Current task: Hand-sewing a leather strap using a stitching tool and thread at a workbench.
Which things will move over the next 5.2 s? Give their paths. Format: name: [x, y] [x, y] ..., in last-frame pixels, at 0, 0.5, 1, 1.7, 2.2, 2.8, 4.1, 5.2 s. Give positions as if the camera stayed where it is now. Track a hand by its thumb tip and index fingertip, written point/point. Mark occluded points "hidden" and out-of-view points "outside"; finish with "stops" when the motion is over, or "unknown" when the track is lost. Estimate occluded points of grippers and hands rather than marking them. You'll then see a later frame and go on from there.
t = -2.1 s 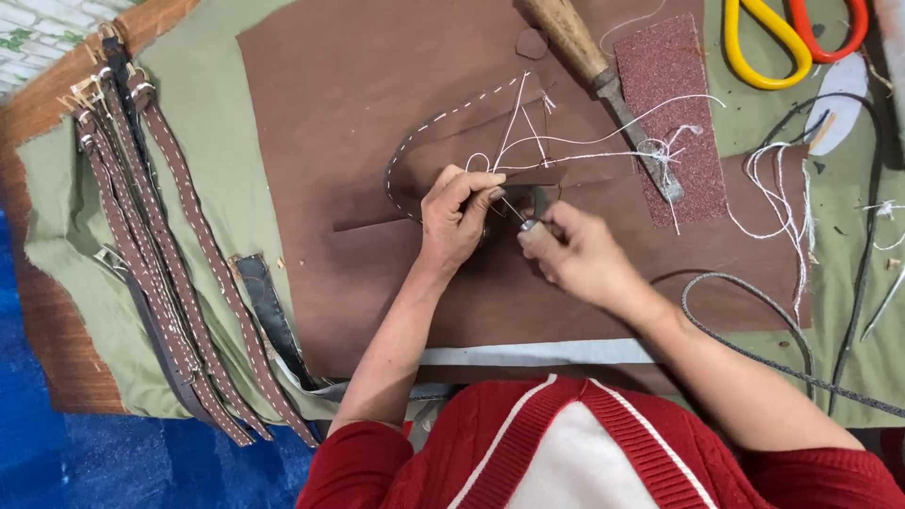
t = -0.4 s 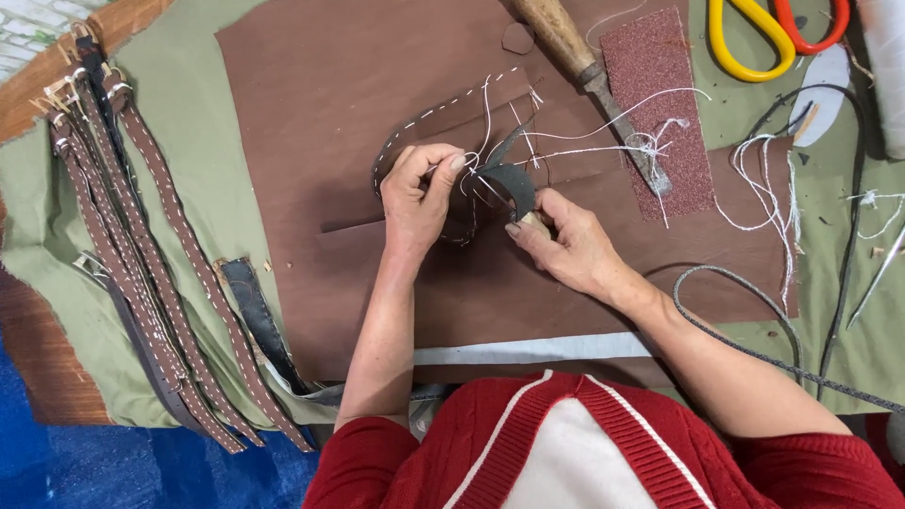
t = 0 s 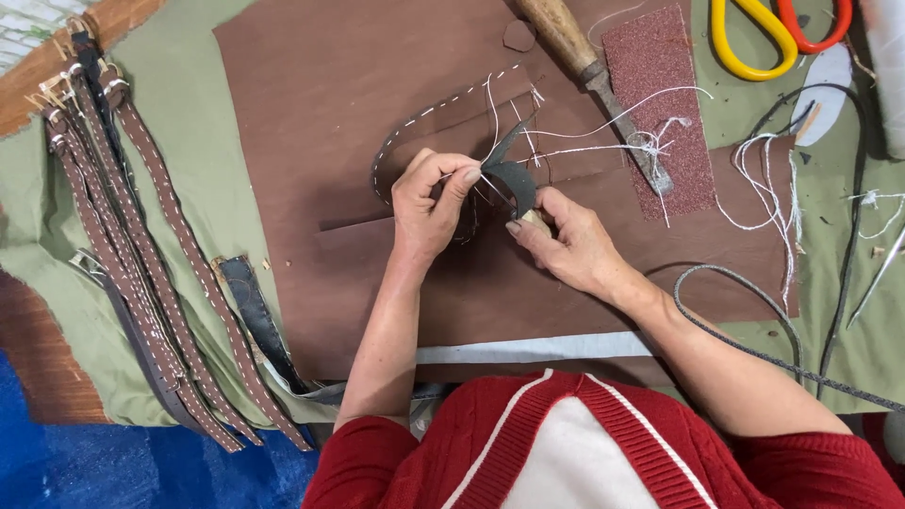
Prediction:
brown leather strap being stitched: [474, 184] [470, 184] [475, 177] [481, 172] [485, 172] [486, 168] [450, 163] [466, 173]
white sewing thread: [481, 163] [476, 163] [475, 164] [484, 179] [485, 183] [486, 186] [487, 161] [478, 182]
left hand: [477, 165]/[478, 163] [463, 169]/[468, 168] [482, 174]/[470, 155] [486, 166]/[479, 185] [485, 177]/[488, 164] [484, 175]/[491, 153] [487, 170]/[485, 162] [485, 174]/[458, 136]
right hand: [518, 230]/[524, 225] [518, 227]/[522, 225] [515, 225]/[521, 227] [517, 225]/[513, 207] [514, 226]/[515, 212] [520, 223]/[513, 203] [513, 235]/[518, 198] [526, 213]/[524, 209]

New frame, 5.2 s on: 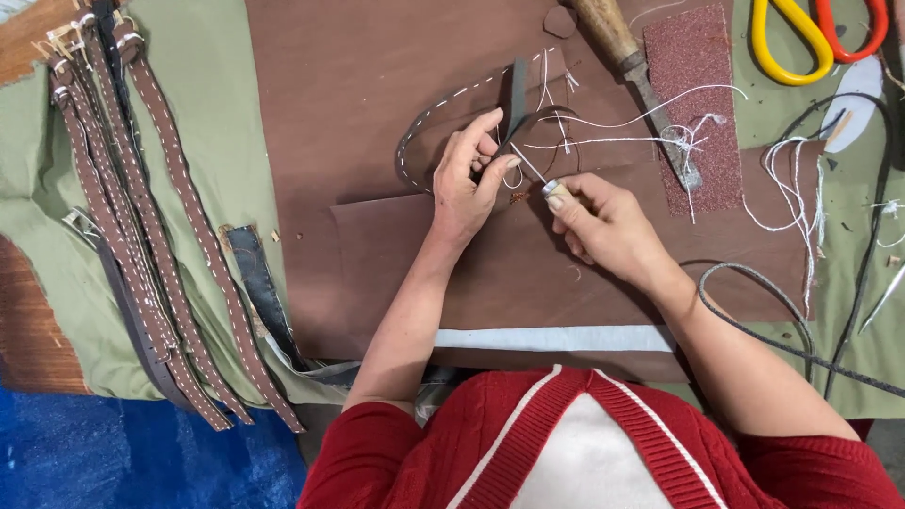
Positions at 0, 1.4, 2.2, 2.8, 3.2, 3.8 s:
brown leather strap being stitched: [498, 153] [537, 161] [542, 160] [540, 176] [545, 184] [530, 182]
white sewing thread: [509, 163] [529, 145] [512, 156] [509, 171] [512, 178] [499, 155]
left hand: [516, 155]/[495, 114] [519, 171]/[540, 162] [545, 183]/[543, 180] [539, 195]/[543, 193] [542, 203]/[545, 198] [518, 182]/[517, 165]
right hand: [554, 199]/[549, 196] [551, 166]/[528, 147] [556, 136]/[522, 150] [553, 146]/[520, 155] [562, 155]/[525, 160] [560, 178]/[545, 171]

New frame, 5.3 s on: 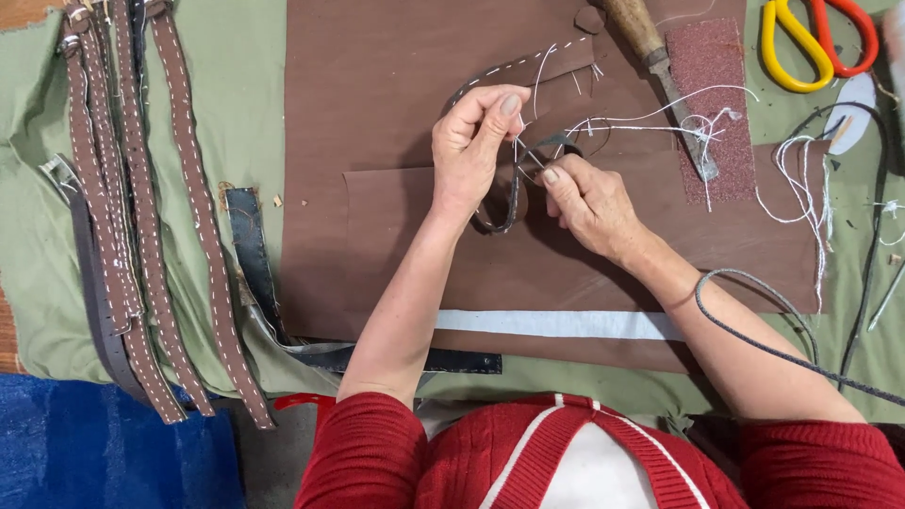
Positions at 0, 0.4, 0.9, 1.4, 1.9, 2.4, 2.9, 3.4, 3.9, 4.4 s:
brown leather strap being stitched: [512, 177] [532, 164] [536, 165] [527, 172] [512, 180] [510, 182] [535, 162] [549, 148] [546, 153] [548, 135]
wooden-handled stitching awl: [549, 171] [565, 158] [570, 155] [556, 166] [544, 177] [541, 177] [543, 173] [550, 164] [570, 145] hidden
white sewing thread: [526, 124] [539, 118] [546, 118] [530, 130] [523, 133] [518, 128] [544, 121] [540, 112] [554, 110] [555, 110]
left hand: [514, 100]/[527, 97] [524, 113]/[535, 116] [526, 114]/[535, 126] [524, 110]/[523, 133] [527, 112]/[528, 126] [521, 106]/[527, 120] [545, 124]/[551, 124] [542, 131]/[546, 119] [541, 124]/[548, 120] [574, 141]/[550, 123]
right hand: [549, 171]/[546, 190] [564, 151]/[551, 176] [570, 148]/[554, 173] [558, 165]/[549, 185] [544, 179]/[548, 197] [540, 179]/[553, 201] [545, 173]/[559, 198] [550, 166]/[560, 196] [573, 144]/[557, 168] [575, 141]/[554, 165]

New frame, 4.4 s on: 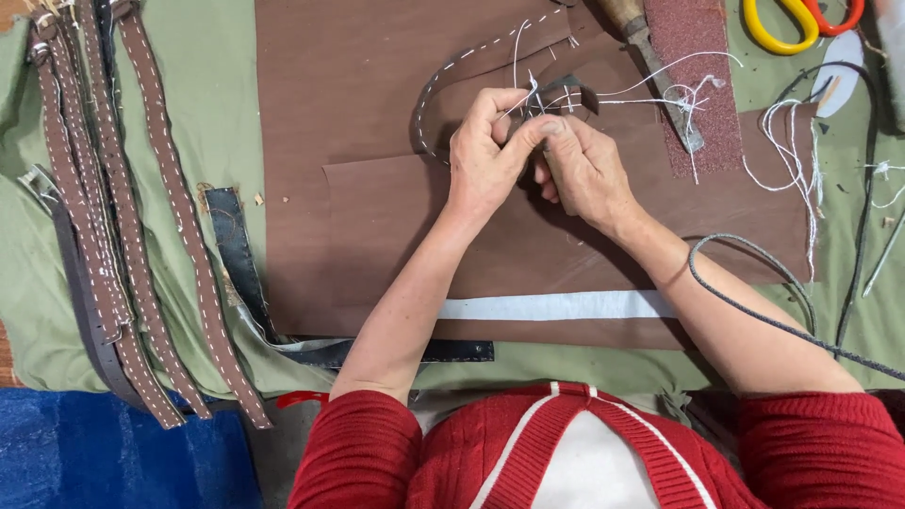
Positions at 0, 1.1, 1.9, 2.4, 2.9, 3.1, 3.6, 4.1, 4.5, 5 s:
brown leather strap being stitched: [523, 116] [518, 115] [516, 116] [509, 107] [512, 108] [509, 106] [505, 102] [501, 107] [499, 106] [518, 112]
wooden-handled stitching awl: hidden [547, 141] [546, 146] [545, 142] [545, 151] [541, 158] [543, 150] [541, 155] [544, 169] [549, 177]
white sewing thread: [529, 89] [515, 91] [513, 89] [511, 82] [513, 86] [511, 86] [502, 84] [494, 83] [494, 82] [524, 114]
left hand: [549, 120]/[525, 103] [512, 106]/[522, 121] [515, 106]/[518, 122] [506, 99]/[512, 114] [519, 104]/[510, 124] [513, 100]/[509, 127] [505, 98]/[502, 122] [498, 93]/[497, 116] [503, 97]/[504, 104] [516, 119]/[531, 100]
right hand: [550, 120]/[532, 146] [530, 147]/[550, 149] [530, 152]/[546, 147] [526, 156]/[530, 163] [527, 159]/[541, 162] [526, 159]/[524, 154] [529, 159]/[518, 160] [528, 163]/[523, 163] [527, 160]/[517, 160] [525, 165]/[521, 168]

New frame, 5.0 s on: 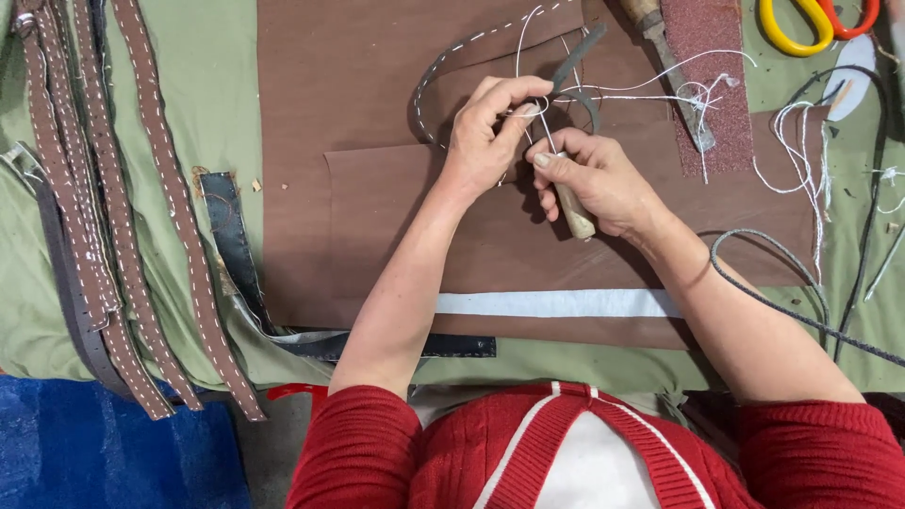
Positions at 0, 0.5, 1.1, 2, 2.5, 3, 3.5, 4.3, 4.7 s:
white sewing thread: [537, 105] [543, 92] stops

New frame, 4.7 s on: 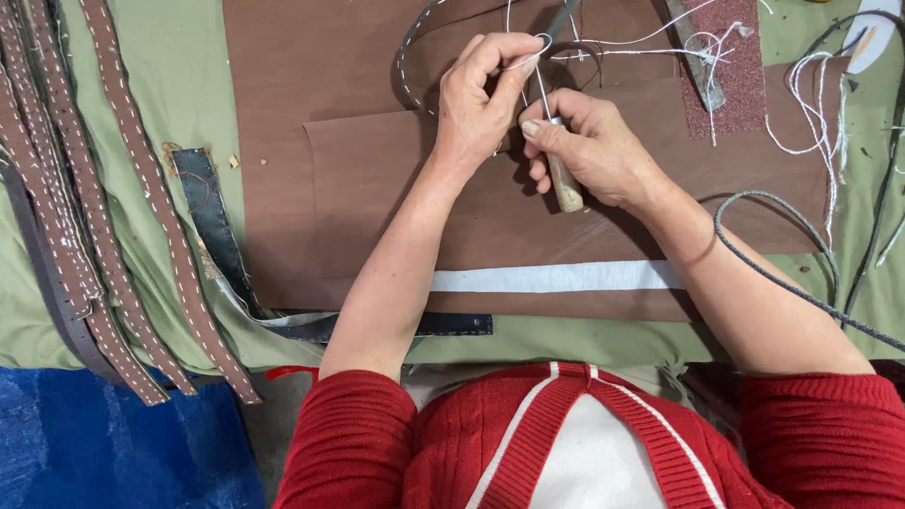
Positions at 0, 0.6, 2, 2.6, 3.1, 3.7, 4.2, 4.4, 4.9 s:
brown leather strap being stitched: [529, 57] [523, 64] [515, 61] [515, 65] [512, 66] [513, 62] [512, 69] stops
wooden-handled stitching awl: [554, 136] [560, 129] [555, 122] [565, 108] [559, 112] [562, 123] [563, 110] stops
white sewing thread: [543, 42] [526, 51] [517, 52] [526, 63] [524, 63] [518, 58] [516, 42] stops
left hand: [528, 61]/[538, 49] [522, 69]/[548, 35] [506, 68]/[524, 34] [513, 66]/[531, 63] [511, 82]/[543, 40] [505, 73]/[535, 35] [523, 60]/[515, 7] [522, 63]/[522, 12] [525, 61]/[522, 14]
right hand: [525, 126]/[526, 129] [541, 105]/[528, 125] [537, 126]/[528, 110] [547, 125]/[551, 72] [546, 129]/[543, 81] [553, 110]/[540, 84] [548, 120]/[547, 82] [549, 121]/[545, 87] [550, 116]/[542, 101]

